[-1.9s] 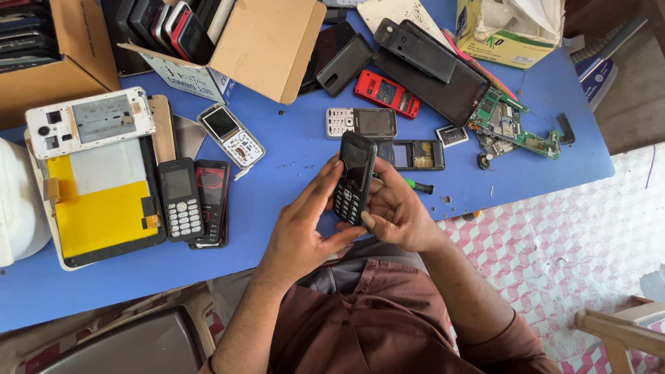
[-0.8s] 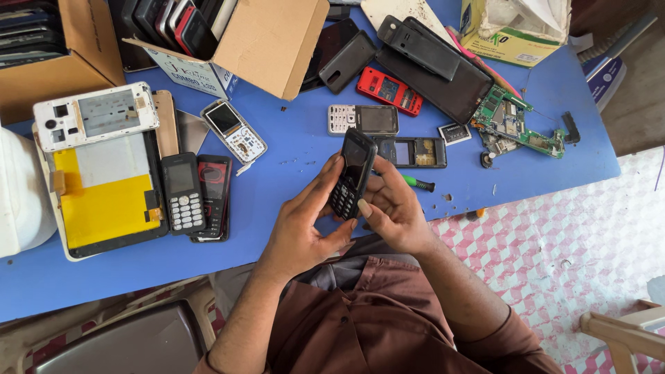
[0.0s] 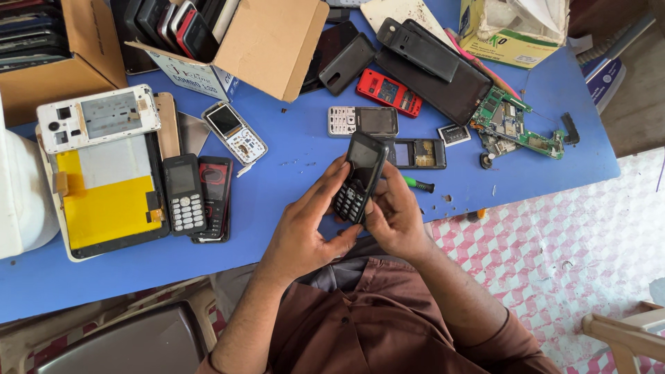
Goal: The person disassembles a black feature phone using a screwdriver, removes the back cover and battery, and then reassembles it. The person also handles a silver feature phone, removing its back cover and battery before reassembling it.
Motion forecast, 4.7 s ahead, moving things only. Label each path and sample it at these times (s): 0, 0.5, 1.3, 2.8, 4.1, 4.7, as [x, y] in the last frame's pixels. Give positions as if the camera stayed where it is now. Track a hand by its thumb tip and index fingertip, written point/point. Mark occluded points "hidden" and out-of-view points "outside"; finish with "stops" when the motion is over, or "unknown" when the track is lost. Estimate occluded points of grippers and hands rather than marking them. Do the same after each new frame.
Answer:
black feature phone: [359, 178] [370, 174] [342, 185] [346, 185] [352, 208] [323, 192]
left hand: [362, 228]/[348, 159] [371, 235]/[344, 158] [354, 211]/[324, 152] [344, 201]/[332, 139] [349, 210]/[337, 159] [310, 200]/[295, 156]
right hand: [365, 203]/[368, 158] [390, 193]/[374, 153] [356, 219]/[358, 169] [351, 220]/[355, 164] [365, 229]/[359, 188] [346, 226]/[350, 184]

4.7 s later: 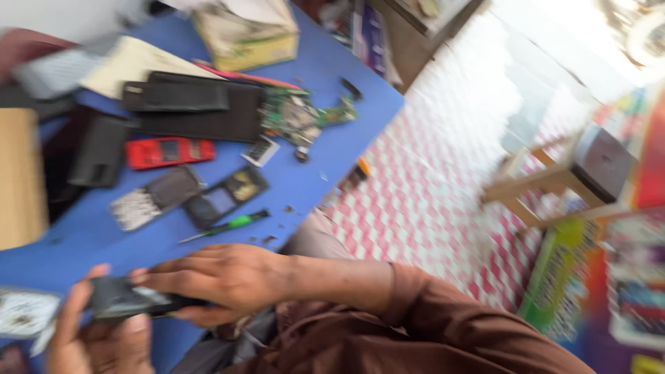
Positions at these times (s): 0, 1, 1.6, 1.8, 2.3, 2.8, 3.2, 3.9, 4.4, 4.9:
black feature phone: [140, 298] [147, 290] [127, 313] [135, 302] [142, 266] [142, 276] [142, 288] [107, 300] [105, 303] [128, 304]
left hand: [139, 309]/[92, 276] [146, 305]/[115, 277] [127, 332]/[87, 303] [133, 321]/[80, 294] [147, 304]/[73, 281] [149, 309]/[95, 276] [145, 316]/[105, 269] [131, 304]/[59, 287] [130, 304]/[57, 285] [157, 307]/[80, 281]
right hand: [183, 317]/[150, 279] [186, 298]/[149, 267] [157, 310]/[125, 290] [162, 305]/[124, 279] [162, 260]/[135, 241] [161, 267]/[124, 233] [170, 275]/[134, 250] [178, 307]/[135, 282] [163, 317]/[118, 294] [165, 303]/[114, 278]

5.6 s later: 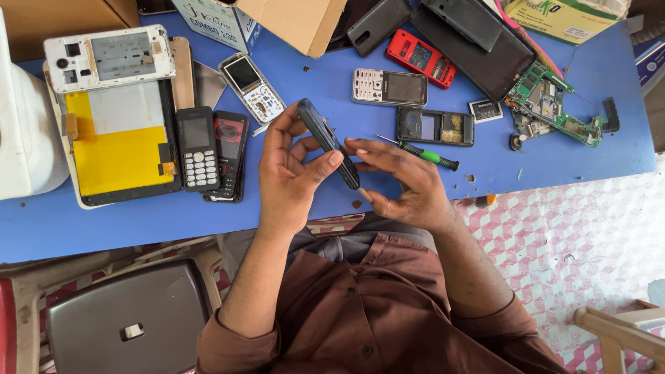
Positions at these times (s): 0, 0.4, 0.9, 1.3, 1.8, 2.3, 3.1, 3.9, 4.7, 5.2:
left hand: [340, 156]/[304, 103] [346, 157]/[306, 100] [346, 162]/[305, 103] [347, 160]/[303, 100] [349, 167]/[309, 105] [342, 163]/[304, 106] stops
right hand: [353, 185]/[349, 141] [351, 184]/[355, 143] [359, 187]/[349, 147] [359, 188]/[352, 140] [354, 177]/[356, 124] [349, 186]/[359, 123] [362, 180]/[349, 154] [350, 190]/[356, 144] [362, 185]/[350, 157] [359, 183]/[365, 129]

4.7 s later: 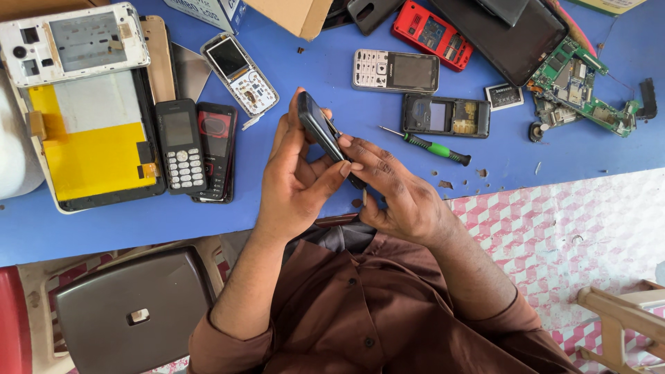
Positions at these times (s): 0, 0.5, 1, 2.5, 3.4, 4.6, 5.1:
black feature phone: [329, 138] [330, 139] [339, 142] [344, 145] stops
black phone front cover: hidden hidden hidden hidden hidden [358, 159] [356, 146]
left hand: [347, 163]/[303, 92] [344, 164]/[305, 97] [358, 172]/[316, 96] [359, 176]/[324, 97] [363, 184]/[331, 104] stops
right hand: [367, 185]/[355, 158] [364, 183]/[374, 127] [356, 177]/[367, 123] [356, 176]/[363, 117] [362, 180]/[355, 111] [344, 168]/[352, 108] [349, 156]/[347, 114]

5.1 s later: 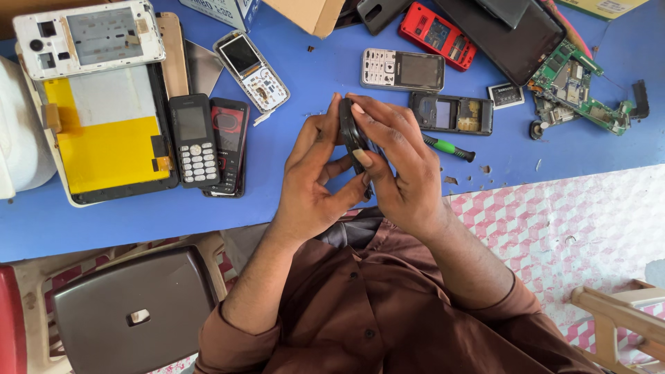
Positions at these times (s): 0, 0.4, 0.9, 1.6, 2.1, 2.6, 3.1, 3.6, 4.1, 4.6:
black feature phone: [352, 143] [350, 147] [345, 137] [353, 130] [360, 118] [382, 102] [373, 111] [349, 124] [351, 125] [341, 120]
black phone front cover: [364, 140] [370, 133] [429, 122] [461, 73] [461, 80] stops
green and black screwdriver: [439, 144] [439, 144] [439, 144] [439, 144] [439, 144] [439, 144] [439, 144] [439, 144] [431, 138] [461, 158]
left hand: [370, 177]/[336, 96] [362, 171]/[344, 107] [347, 156]/[338, 107] [343, 149]/[322, 105] [360, 146]/[343, 104] [356, 144]/[353, 128] [345, 138]/[333, 97] [327, 131]/[330, 111] [327, 131]/[327, 107] [315, 125]/[314, 100]
right hand: [358, 149]/[358, 107] [366, 138]/[363, 103] [449, 94]/[432, 85] [488, 49]/[499, 24] [369, 146]/[378, 92] [417, 76]/[367, 74] [363, 129]/[363, 86] [384, 146]/[399, 110] [432, 151]/[435, 130] [466, 164]/[470, 153]

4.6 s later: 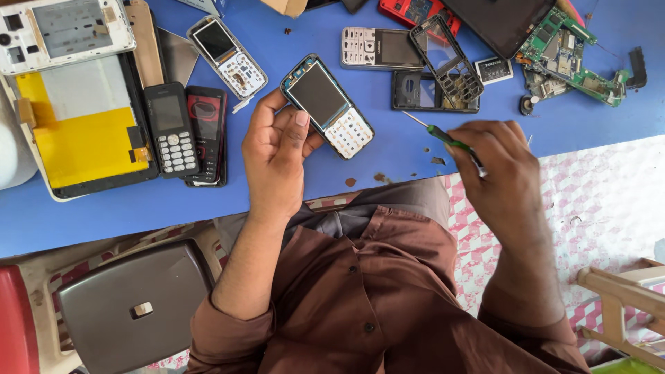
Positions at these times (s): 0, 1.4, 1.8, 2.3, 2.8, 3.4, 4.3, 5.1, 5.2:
black feature phone: [327, 107] [326, 106] [325, 103] [323, 103] [329, 128] [344, 153] stops
green and black screwdriver: [447, 138] [410, 172] [407, 173] [398, 174] [407, 181] [418, 183] stops
left hand: [302, 112]/[300, 89] [320, 120]/[291, 71] [318, 122]/[287, 70] [318, 120]/[284, 72] [339, 153]/[294, 75] [346, 183]/[323, 127] [346, 182]/[333, 127] stops
right hand: [452, 144]/[455, 132] [417, 179]/[420, 170] [416, 184]/[418, 171] [408, 184]/[410, 172] [411, 193]/[409, 174] [409, 192]/[412, 175] [409, 195]/[414, 179] [397, 186]/[404, 170] [401, 190]/[408, 176]

